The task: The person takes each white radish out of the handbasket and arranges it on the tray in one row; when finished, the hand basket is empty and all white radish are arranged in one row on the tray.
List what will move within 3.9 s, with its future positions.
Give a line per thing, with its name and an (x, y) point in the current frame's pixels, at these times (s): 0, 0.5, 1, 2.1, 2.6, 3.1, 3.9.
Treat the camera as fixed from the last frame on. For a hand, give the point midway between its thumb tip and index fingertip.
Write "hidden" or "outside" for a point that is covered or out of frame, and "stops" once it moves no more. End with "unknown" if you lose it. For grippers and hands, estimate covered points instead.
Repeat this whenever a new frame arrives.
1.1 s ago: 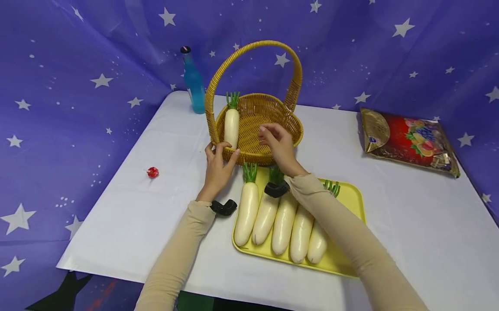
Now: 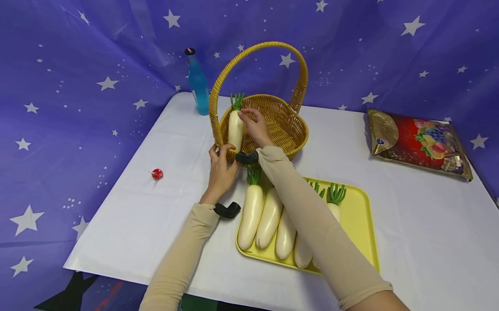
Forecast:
white radish with green top: (235, 129) (235, 129) (237, 129) (292, 136) (356, 195) (357, 237) (353, 239)
right hand: (238, 110) (229, 119) (232, 121) (291, 121) (352, 181) (352, 223) (349, 222)

